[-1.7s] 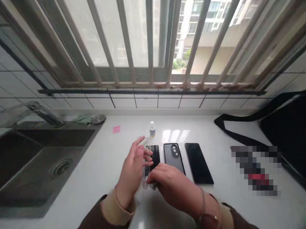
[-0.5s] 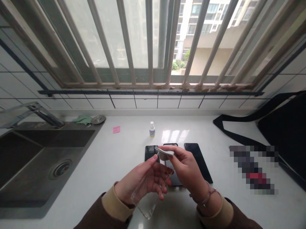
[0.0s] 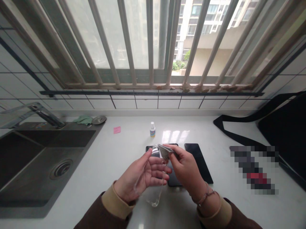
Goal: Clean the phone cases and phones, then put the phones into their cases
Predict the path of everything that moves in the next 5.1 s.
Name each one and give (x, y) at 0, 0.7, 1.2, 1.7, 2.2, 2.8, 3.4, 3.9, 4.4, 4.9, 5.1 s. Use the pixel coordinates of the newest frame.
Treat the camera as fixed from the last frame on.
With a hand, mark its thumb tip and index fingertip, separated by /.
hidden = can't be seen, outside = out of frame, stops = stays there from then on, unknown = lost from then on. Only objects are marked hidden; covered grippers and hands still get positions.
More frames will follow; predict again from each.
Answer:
clear phone case: (152, 176) (150, 167) (138, 156) (144, 158) (147, 163) (138, 160) (135, 168) (139, 162) (141, 172) (135, 159) (152, 181)
gray cleaning cloth: (165, 151) (162, 151) (154, 164) (165, 153) (159, 156) (153, 163) (153, 169) (158, 161) (153, 165) (166, 151) (166, 149)
left hand: (153, 149)/(167, 163) (152, 152)/(158, 152) (131, 143)/(138, 143) (141, 145)/(148, 143) (145, 148)/(149, 149) (138, 143)/(143, 139) (155, 168)/(138, 150) (156, 167)/(147, 146) (164, 172)/(146, 151) (140, 152)/(139, 140) (156, 151)/(169, 166)
right hand: (169, 152)/(163, 147) (168, 156)/(159, 146) (158, 166)/(149, 160) (168, 149)/(162, 149) (160, 159)/(153, 151) (156, 163)/(148, 160) (153, 165)/(147, 168) (158, 157)/(152, 153) (154, 164)/(152, 168) (166, 148)/(162, 149) (167, 150)/(164, 155)

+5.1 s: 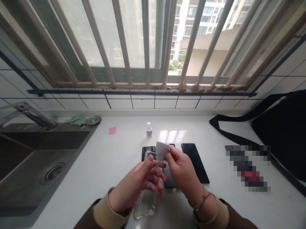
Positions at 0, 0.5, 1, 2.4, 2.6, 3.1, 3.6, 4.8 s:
clear phone case: (147, 184) (143, 188) (144, 184) (135, 161) (130, 161) (124, 158) (152, 184) (152, 185)
gray cleaning cloth: (162, 150) (157, 156) (155, 157) (151, 163) (149, 166) (148, 173) (150, 160) (150, 161)
left hand: (152, 153)/(165, 168) (153, 155)/(166, 177) (151, 153)/(163, 178) (135, 146)/(133, 141) (127, 149)/(129, 139) (131, 158)/(128, 140) (145, 150)/(162, 155) (146, 149)/(161, 155)
right hand: (163, 151)/(160, 157) (158, 158)/(151, 155) (162, 160)/(151, 151) (154, 165)/(145, 156) (152, 165)/(144, 164) (148, 169)/(141, 174) (158, 166)/(147, 155) (158, 168)/(145, 158)

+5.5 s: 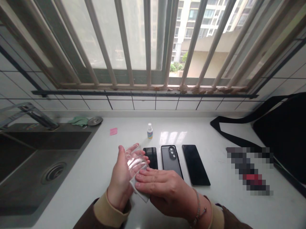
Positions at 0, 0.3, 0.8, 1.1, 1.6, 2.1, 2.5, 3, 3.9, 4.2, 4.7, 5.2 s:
clear phone case: (137, 168) (142, 173) (141, 176) (124, 164) (122, 165) (124, 166) (125, 164) (125, 163) hidden hidden (124, 163) (124, 163)
gray cleaning cloth: (139, 186) (145, 171) (146, 168) (141, 186) (143, 193) (142, 192) (142, 204) (145, 195) (144, 202) stops
lilac phone with black screen: (151, 160) (151, 160) (151, 160) (151, 160) (151, 160) (151, 160) (151, 160) (151, 160) (151, 167) (151, 168) (154, 172) (151, 178)
left hand: (124, 146)/(138, 146) (132, 146)/(146, 147) (133, 144)/(145, 145) (120, 138)/(126, 139) (128, 149)/(116, 152) (131, 155)/(121, 152) (132, 151)/(123, 149) (135, 150)/(127, 147) (147, 151)/(145, 149) (150, 151)/(143, 151) (149, 152)/(143, 156) (159, 161)/(162, 163)
right hand: (150, 191)/(135, 189) (153, 176)/(139, 172) (153, 174)/(140, 167) (153, 190)/(136, 185) (153, 197)/(138, 195) (151, 197)/(138, 193) (152, 205)/(138, 206) (150, 198)/(146, 198) (149, 204)/(149, 204) (150, 204)/(152, 205) (150, 209)/(147, 207) (151, 205)/(140, 209)

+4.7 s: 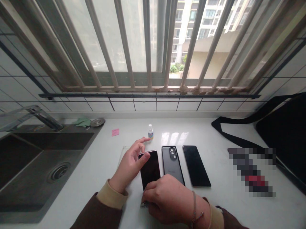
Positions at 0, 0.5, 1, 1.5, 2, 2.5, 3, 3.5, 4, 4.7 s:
gray cleaning cloth: (144, 204) (143, 203) (155, 165) (163, 158) (160, 160) (157, 155) (151, 161) (150, 168) (149, 168) (152, 167)
lilac phone with black screen: (150, 170) (149, 177) (144, 195) (143, 189) (141, 186) (144, 176) (143, 171) (134, 169) (129, 163) (125, 167)
left hand: (149, 152)/(143, 156) (158, 161)/(162, 163) (157, 165)/(164, 188) (147, 152)/(163, 186) (142, 148)/(161, 180) (141, 146)/(156, 163) (132, 148)/(148, 151) (127, 143)/(140, 143) (118, 143)/(127, 141) (127, 164)/(122, 148)
right hand: (150, 209)/(148, 207) (150, 204)/(140, 208) (160, 168)/(151, 162) (167, 159)/(159, 157) (160, 163)/(154, 159) (161, 160)/(154, 150) (155, 169)/(146, 156) (148, 172)/(143, 164) (149, 169)/(144, 164) (150, 167)/(145, 165)

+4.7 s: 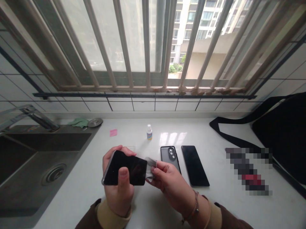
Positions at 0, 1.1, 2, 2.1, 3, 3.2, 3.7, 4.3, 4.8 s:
gray cleaning cloth: (151, 168) (147, 171) (140, 180) (135, 190) (140, 181) (132, 196) (146, 167) (143, 172) (138, 171)
lilac phone with black screen: (126, 169) (136, 175) (142, 177) (140, 175) (142, 179) (139, 172) (143, 182) (136, 171) (132, 166)
left hand: (126, 165)/(121, 149) (150, 172)/(133, 158) (133, 148)/(151, 155) (132, 146)/(148, 152) (138, 149)/(152, 157) (130, 147)/(146, 152) (141, 150)/(155, 156) (124, 148)/(141, 149) (119, 149)/(136, 146)
right hand: (149, 167)/(144, 166) (146, 177)/(141, 173) (146, 196)/(129, 183) (142, 211)/(122, 198) (144, 194)/(133, 188) (139, 220)/(131, 213) (153, 180)/(140, 166) (147, 188)/(136, 173) (141, 193)/(134, 175)

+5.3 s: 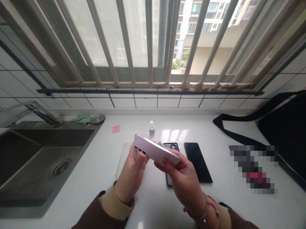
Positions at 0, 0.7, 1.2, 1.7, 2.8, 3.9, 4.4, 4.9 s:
gray cleaning cloth: (161, 144) (162, 161) (141, 169) (153, 156) (139, 178) (161, 156) (157, 156) (152, 164)
lilac phone with black screen: (156, 151) (134, 156) (147, 167) (151, 177) (141, 162) (142, 182) (149, 170) (143, 171)
left hand: (143, 153)/(147, 142) (120, 148)/(133, 141) (134, 144)/(151, 152) (144, 146)/(161, 149) (128, 141)/(146, 147) (142, 145)/(161, 175) (141, 143)/(160, 154) (136, 140)/(150, 147)
right hand: (163, 160)/(160, 151) (161, 153)/(157, 154) (146, 192)/(136, 172) (151, 174)/(149, 153) (146, 198)/(134, 183) (165, 154)/(157, 155) (163, 153)/(152, 157) (157, 157)/(150, 159)

